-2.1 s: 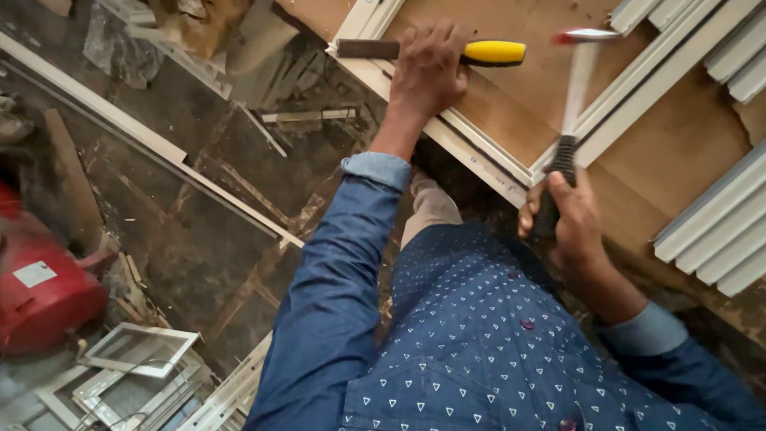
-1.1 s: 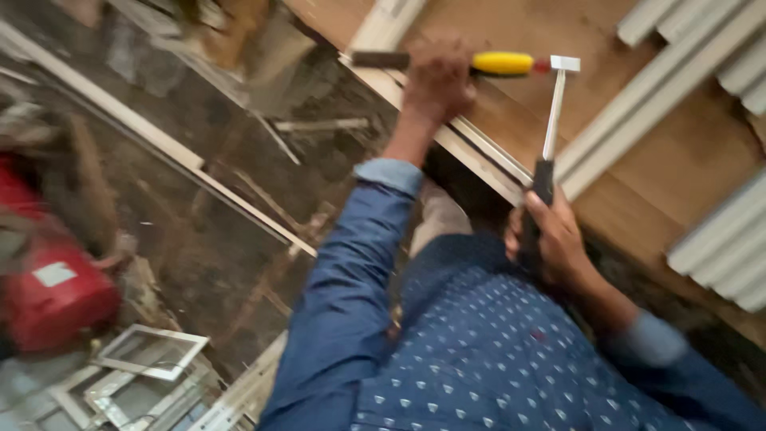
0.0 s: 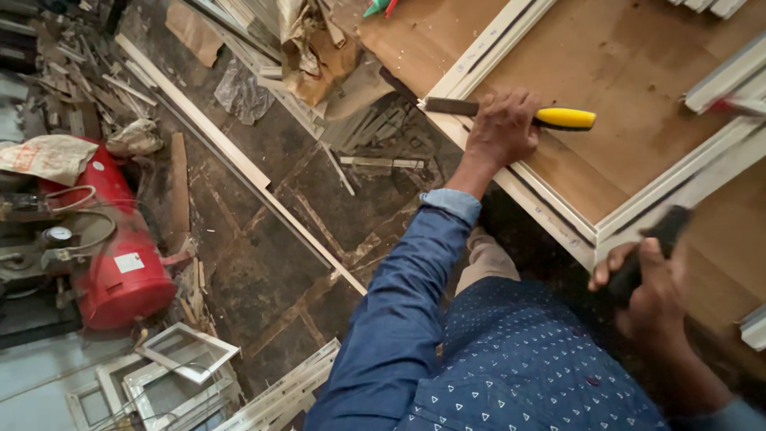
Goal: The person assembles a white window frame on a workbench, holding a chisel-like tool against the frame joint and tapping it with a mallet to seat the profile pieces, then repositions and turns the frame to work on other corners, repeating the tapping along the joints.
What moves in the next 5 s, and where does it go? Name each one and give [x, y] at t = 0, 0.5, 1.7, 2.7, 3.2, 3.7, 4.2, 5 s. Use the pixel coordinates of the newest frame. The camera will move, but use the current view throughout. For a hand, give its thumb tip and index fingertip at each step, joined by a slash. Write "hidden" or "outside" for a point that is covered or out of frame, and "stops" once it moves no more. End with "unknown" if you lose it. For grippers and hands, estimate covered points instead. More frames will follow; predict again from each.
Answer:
yellow and black handled chisel: [515, 114] [509, 111] [505, 110] [505, 110] [503, 112] [498, 108] [434, 178] [431, 112]
red-tipped mallet with black grip: [685, 201] [606, 209] [595, 212] [636, 198] [618, 203] [697, 212] [687, 194] [569, 153]
white window frame: [616, 84] [616, 84] [616, 84] [616, 84] [616, 84] [616, 84] [616, 84] [636, 32]
left hand: [533, 126]/[534, 108] [530, 122]/[532, 108] [524, 118]/[527, 104] [531, 122]/[532, 108] [531, 122]/[534, 108] [529, 115]/[530, 101] [452, 179]/[446, 163] [446, 130]/[433, 118]
right hand: [639, 236]/[633, 235] [594, 245]/[595, 246] [589, 251]/[589, 250] [617, 241]/[612, 246] [619, 241]/[613, 246] [655, 253]/[646, 241] [619, 242]/[647, 229] [569, 200]/[611, 181]

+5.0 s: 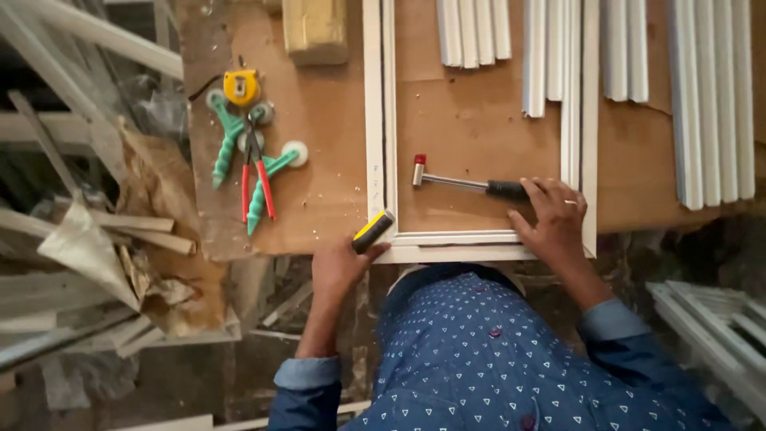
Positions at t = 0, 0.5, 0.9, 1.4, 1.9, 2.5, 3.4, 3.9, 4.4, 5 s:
yellow and black handled chisel: [359, 243] [358, 246] [361, 245] [351, 250] [329, 261] [351, 374] [366, 376] [368, 355] [414, 360] [389, 358]
red-tipped mallet with black grip: [479, 186] [483, 191] [593, 165] [621, 144] [707, 113] [660, 121] [609, 182] [590, 185] [556, 205] [530, 215]
white window frame: [479, 102] [476, 115] [484, 112] [480, 120] [503, 123] [486, 186] [483, 238] [472, 233] [436, 222] [411, 223]
left hand: [389, 246]/[361, 244] [383, 251]/[363, 242] [390, 255]/[378, 258] [379, 260]/[375, 253] [365, 270]/[361, 242] [373, 355]/[358, 336] [371, 350]/[360, 346] [385, 322]/[357, 331] [410, 331]/[393, 337] [381, 337]/[381, 334]
right hand: [512, 214]/[524, 182] [516, 215]/[527, 191] [581, 196]/[605, 203] [601, 184]/[605, 182] [639, 196]/[617, 168] [627, 187]/[610, 167] [601, 249]/[586, 212] [580, 241]/[571, 215] [543, 255]/[542, 239] [528, 266]/[523, 253]

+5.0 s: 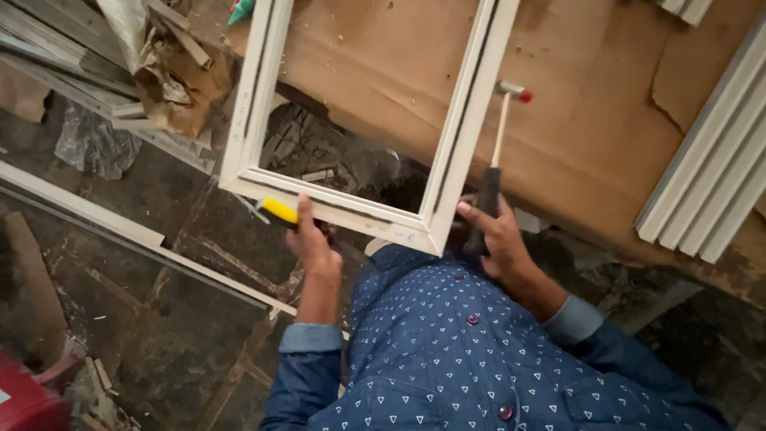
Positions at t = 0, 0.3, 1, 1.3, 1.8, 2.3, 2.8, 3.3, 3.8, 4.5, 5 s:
yellow and black handled chisel: [299, 221] [271, 224] [206, 212] [188, 187] [145, 136] outside outside outside [386, 173] [443, 216] [468, 221]
red-tipped mallet with black grip: [494, 165] [546, 63] outside [429, 12] [415, 4] [596, 153] [634, 220] [678, 193] [629, 197] [648, 194] [658, 180]
white window frame: [373, 90] [351, 86] outside outside outside outside outside outside [759, 186] [726, 194] [725, 188]
left hand: [302, 197]/[307, 201] [284, 197]/[279, 197] [218, 181]/[209, 181] [201, 156]/[189, 159] [160, 112]/[187, 122] outside outside outside [391, 175]/[399, 133] [454, 219]/[481, 173] [485, 219]/[515, 183]
right hand: [463, 210]/[468, 200] [515, 128]/[519, 101] [482, 14]/outside [468, 25]/[470, 13] [471, 37]/[494, 14] [601, 210]/[636, 199] [624, 269]/[650, 278] [673, 240]/[701, 242] [605, 244]/[629, 253] [616, 232]/[627, 237] [629, 217]/[633, 221]

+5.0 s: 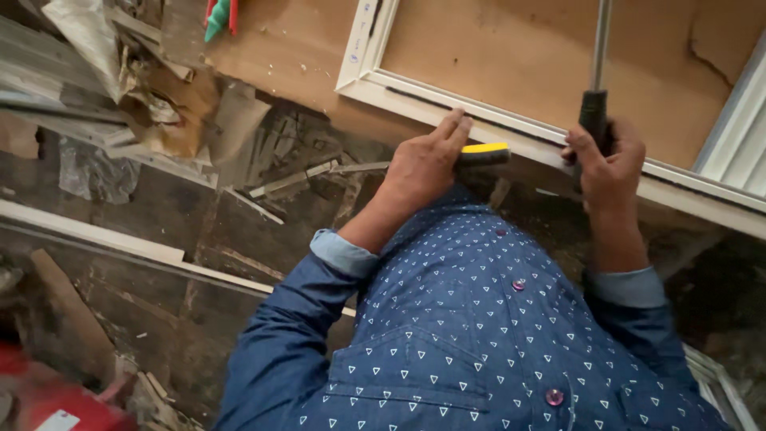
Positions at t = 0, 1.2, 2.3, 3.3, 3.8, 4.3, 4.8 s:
yellow and black handled chisel: [431, 159] [489, 178] [463, 128] [397, 91] [382, 82] [384, 76] [385, 63]
red-tipped mallet with black grip: [596, 86] [635, 137] [580, 123] [469, 97] [462, 86] [466, 78] [469, 69]
white window frame: [569, 66] [560, 98] [595, 20] [481, 85] stops
left hand: [446, 155]/[467, 115] [502, 199]/[522, 183] [469, 155]/[514, 122] [406, 92]/[421, 71] [398, 92]/[398, 71] [398, 88]/[399, 64] [398, 80]/[393, 54]
right hand: [574, 127]/[580, 130] [633, 182]/[651, 163] [573, 172]/[595, 144] [468, 147]/[482, 112] [456, 138]/[470, 110] [457, 136]/[476, 109] [470, 124]/[485, 95]

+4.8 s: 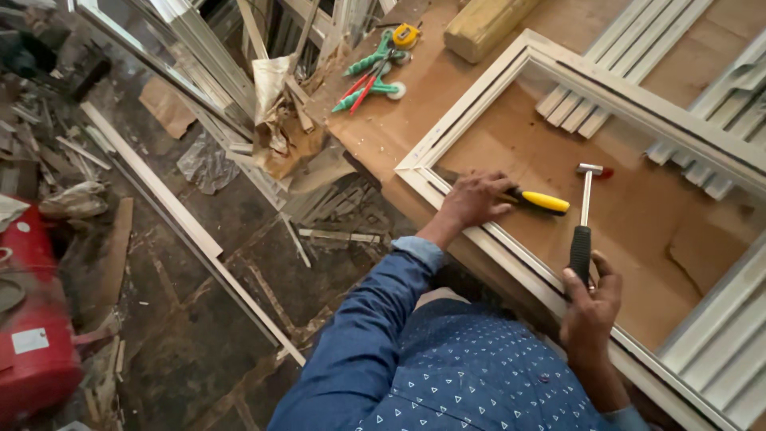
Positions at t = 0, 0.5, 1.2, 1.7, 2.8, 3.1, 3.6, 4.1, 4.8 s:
red-tipped mallet with black grip: [583, 227] [583, 233] [587, 251] [594, 256] [613, 289] [599, 296] [604, 303] [620, 307] [632, 311]
left hand: [510, 209]/[515, 188] [512, 210]/[516, 191] [520, 216]/[532, 193] [523, 217]/[536, 196] [525, 212]/[521, 192] stops
right hand: [567, 275]/[590, 256] [585, 270]/[602, 248] [578, 294]/[598, 268] [582, 298]/[596, 272] [594, 326]/[584, 311] [594, 329]/[580, 322] [584, 338]/[590, 326] [591, 335]/[593, 334] [618, 335]/[607, 326]

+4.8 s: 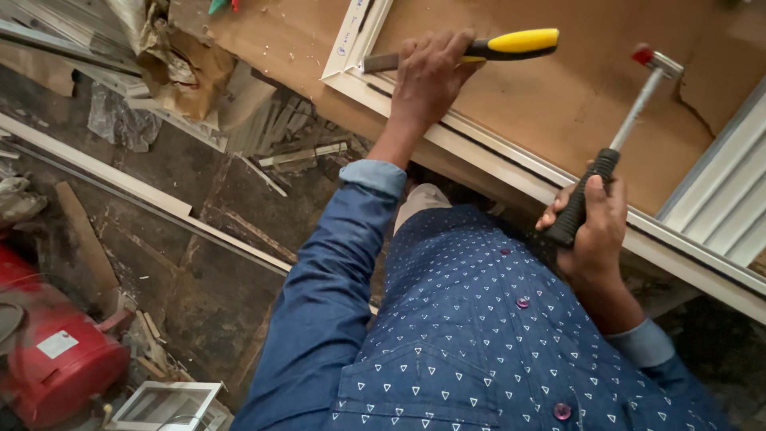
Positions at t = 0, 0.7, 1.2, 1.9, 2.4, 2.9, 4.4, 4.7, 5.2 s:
red-tipped mallet with black grip: [612, 147] [614, 142] [645, 144] [596, 135] [563, 143] [620, 136] [597, 133] [609, 128] [624, 123]
left hand: [480, 64]/[471, 36] [485, 62]/[478, 31] [484, 60]/[474, 32] [479, 59]/[468, 37] [478, 63]/[469, 33] [472, 61]/[463, 31] [477, 62]/[471, 32] [472, 57]/[464, 27] [472, 51]/[459, 26]
right hand: [596, 179]/[585, 171] [601, 177]/[592, 173] [614, 174]/[608, 169] [593, 175]/[580, 163] [567, 184]/[559, 162] [597, 170]/[597, 163] [579, 171]/[583, 160] [583, 163]/[591, 153] [600, 161]/[602, 159]

